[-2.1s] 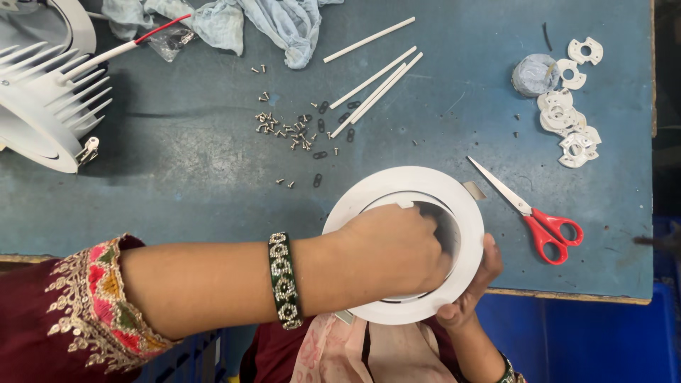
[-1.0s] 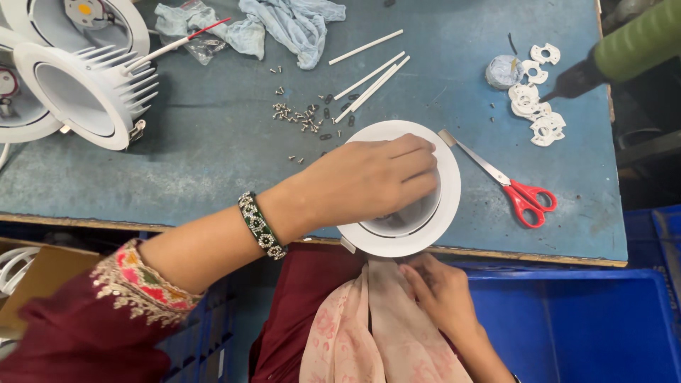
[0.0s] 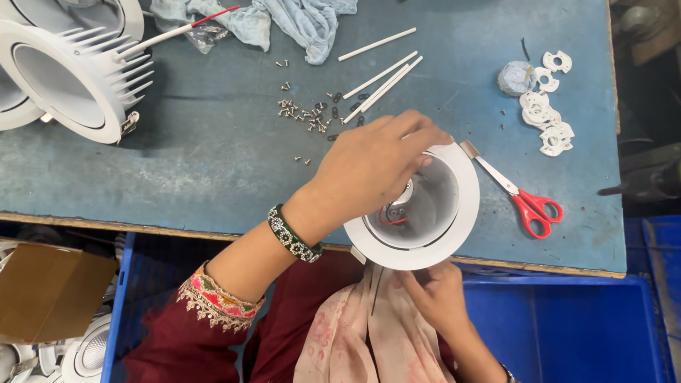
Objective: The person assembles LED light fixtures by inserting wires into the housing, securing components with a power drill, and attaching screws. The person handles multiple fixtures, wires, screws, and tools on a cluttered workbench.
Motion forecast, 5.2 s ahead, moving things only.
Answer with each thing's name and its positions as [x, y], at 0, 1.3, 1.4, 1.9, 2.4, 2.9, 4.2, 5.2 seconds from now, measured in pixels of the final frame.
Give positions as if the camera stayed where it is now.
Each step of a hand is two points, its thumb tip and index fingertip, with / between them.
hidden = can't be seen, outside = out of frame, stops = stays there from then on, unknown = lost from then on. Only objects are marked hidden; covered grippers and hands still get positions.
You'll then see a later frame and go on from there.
white round LED downlight housing with wires: [411, 202] [356, 193] [363, 195] [461, 222] [448, 215] [447, 209] [417, 177] [413, 186]
white wire sleeve tube: [380, 76] [380, 76] [380, 76] [380, 76] [380, 76] [380, 76] [377, 74] [499, 285]
left hand: [425, 162]/[447, 141] [349, 157]/[360, 144] [354, 156]/[364, 143] [427, 171]/[450, 153] [428, 175]/[450, 152] [436, 184]/[459, 145] [349, 79]/[352, 73] [396, 266]/[399, 248]
right hand: [402, 269]/[401, 264] [343, 274]/[339, 263] [364, 279]/[363, 272] [440, 287]/[441, 282] [418, 266]/[414, 266] [392, 285]/[391, 286] [409, 225]/[413, 207] [492, 279]/[494, 261]

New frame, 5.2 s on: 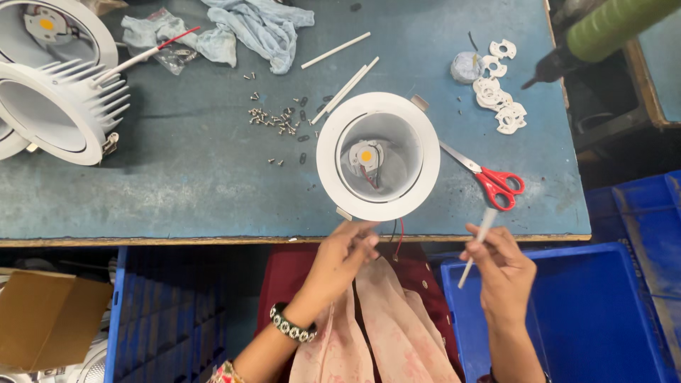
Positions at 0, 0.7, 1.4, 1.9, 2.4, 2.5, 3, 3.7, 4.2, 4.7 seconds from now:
white round LED downlight housing with wires: [378, 156] [378, 156] [378, 156] [378, 156] [378, 156] [378, 156] [378, 156] [378, 156] [375, 153] [379, 138]
white wire sleeve tube: [477, 248] [510, 288] [510, 285] [501, 289] [491, 288] [481, 291] [472, 293] [432, 249] hidden hidden
left hand: [379, 241]/[381, 225] [436, 241]/[433, 218] [442, 263]/[446, 257] [443, 260]/[448, 254] [444, 261]/[448, 253] [445, 261]/[449, 253] [445, 259]/[450, 253] [378, 260]/[383, 241] [355, 233]/[360, 195] [349, 189]/[359, 178]
right hand: [469, 242]/[471, 226] [505, 282]/[505, 272] [509, 286]/[507, 277] [500, 290]/[498, 279] [489, 290]/[488, 279] [483, 291]/[479, 280] [474, 295]/[474, 285] [433, 257]/[436, 239] [401, 224]/[398, 213] [394, 213]/[394, 209]

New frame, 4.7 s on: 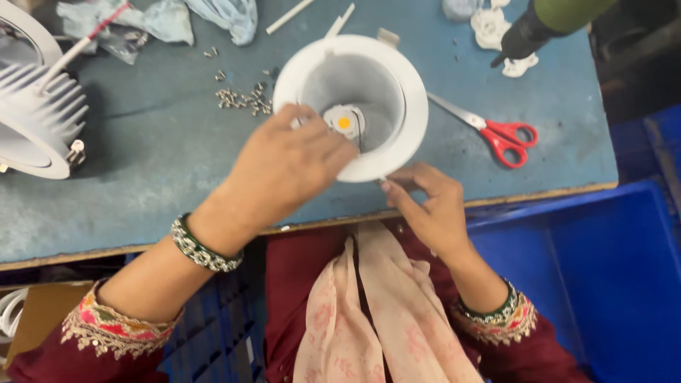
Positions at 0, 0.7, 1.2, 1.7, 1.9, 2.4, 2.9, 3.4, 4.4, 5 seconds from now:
white round LED downlight housing with wires: [350, 107] [358, 110] [361, 108] [357, 112] [356, 115] [361, 123] [357, 113] [359, 118] [362, 129] [360, 121]
left hand: [332, 168]/[341, 155] [348, 184]/[364, 156] [350, 181]/[367, 157] [352, 186]/[367, 164] [351, 184]/[366, 162] [350, 183]/[364, 160] [350, 183]/[365, 161] [350, 183]/[364, 163] [347, 185]/[361, 167] [349, 187]/[361, 170]
right hand: [390, 186]/[390, 180] [392, 178]/[392, 169] [391, 172]/[386, 180] [394, 200]/[399, 175] [396, 201]/[395, 187] [407, 213]/[399, 206] [382, 197]/[401, 160] [391, 203]/[396, 189] [404, 204]/[398, 190] [379, 197]/[394, 162]

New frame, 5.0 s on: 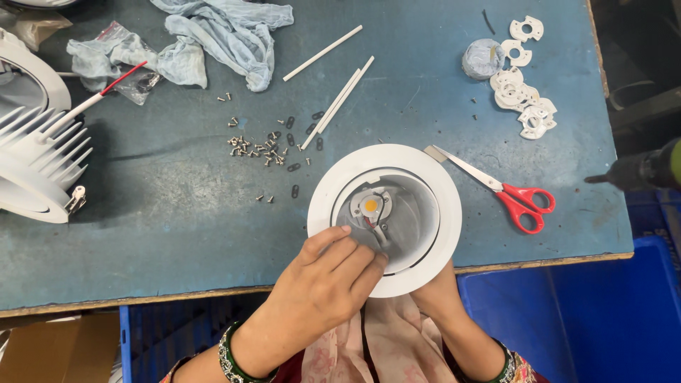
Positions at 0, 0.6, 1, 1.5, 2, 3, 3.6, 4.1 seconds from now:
white round LED downlight housing with wires: [384, 220] [383, 217] [378, 212] [375, 202] [377, 200] [385, 201] [418, 166] [411, 155]
left hand: [365, 273]/[379, 256] [371, 247]/[373, 235] [383, 218]/[381, 212] [384, 199]/[385, 194] [386, 199]/[390, 189] [389, 224]/[376, 217] [437, 170]/[434, 166] [452, 167]/[441, 163]
right hand: [390, 260]/[406, 223] [387, 266]/[435, 204] [388, 250]/[414, 201] [384, 234]/[401, 194] [384, 233]/[397, 198] [387, 233]/[398, 204] [387, 187]/[406, 143] [338, 163]/[351, 121]

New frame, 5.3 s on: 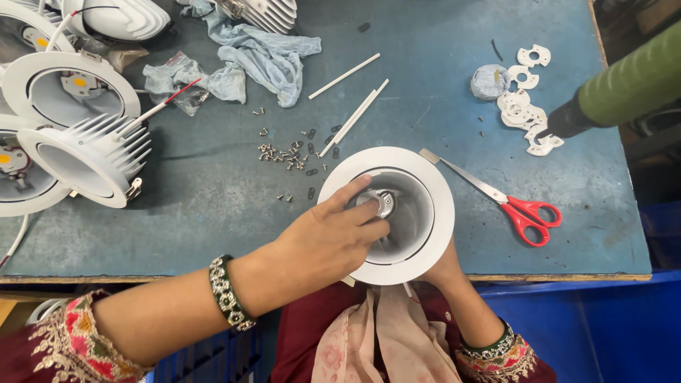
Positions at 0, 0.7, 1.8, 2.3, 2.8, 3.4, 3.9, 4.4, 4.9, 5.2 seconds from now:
left hand: [350, 249]/[351, 243] [336, 288]/[375, 228] [353, 238]/[382, 219] [344, 246]/[373, 217] [345, 235]/[358, 219] [345, 247]/[354, 231] [341, 246]/[345, 238] [339, 249]/[343, 241] [342, 260]/[345, 253] [352, 266]/[377, 240]
right hand: [386, 257]/[410, 199] [385, 235]/[399, 201] [384, 256]/[407, 203] [386, 258]/[410, 202] [386, 260]/[409, 204] [390, 253]/[409, 207] [385, 256]/[409, 200] [395, 255]/[415, 211] [402, 258]/[420, 217] [395, 251]/[413, 208]

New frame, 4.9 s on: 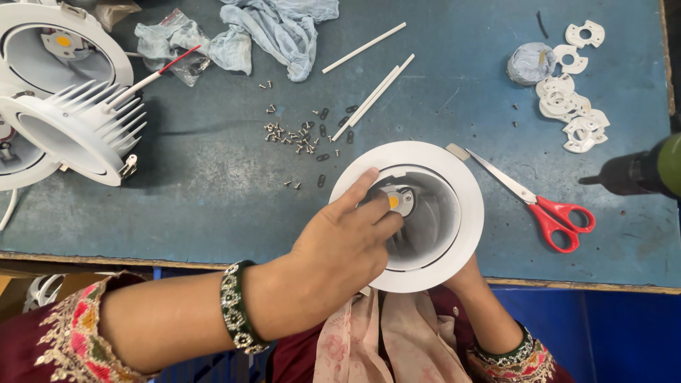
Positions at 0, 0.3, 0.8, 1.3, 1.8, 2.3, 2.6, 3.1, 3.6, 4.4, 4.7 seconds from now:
white round LED downlight housing with wires: [405, 216] [408, 223] [416, 208] [421, 204] [427, 202] [420, 204] [428, 203] [420, 205] [413, 212] stops
white wire sleeve tube: [365, 103] [365, 103] [365, 103] [365, 103] [365, 103] [371, 91] [336, 119] [332, 141] stops
left hand: [355, 262]/[358, 254] [369, 275]/[397, 248] outside outside [303, 180]/[295, 156] [357, 118]/[371, 102] [317, 147]/[331, 136] [320, 153]/[322, 145] [293, 184]/[304, 182] [304, 180]/[298, 182] [248, 178]/[252, 173]
right hand: [413, 252]/[434, 210] [407, 245]/[429, 202] [387, 224]/[399, 184] [408, 222]/[419, 190] [443, 227]/[455, 202] [487, 224]/[498, 203] [487, 226]/[492, 211] [477, 232]/[481, 219] [490, 244]/[487, 233] [308, 244]/[306, 234] [304, 211]/[303, 194]

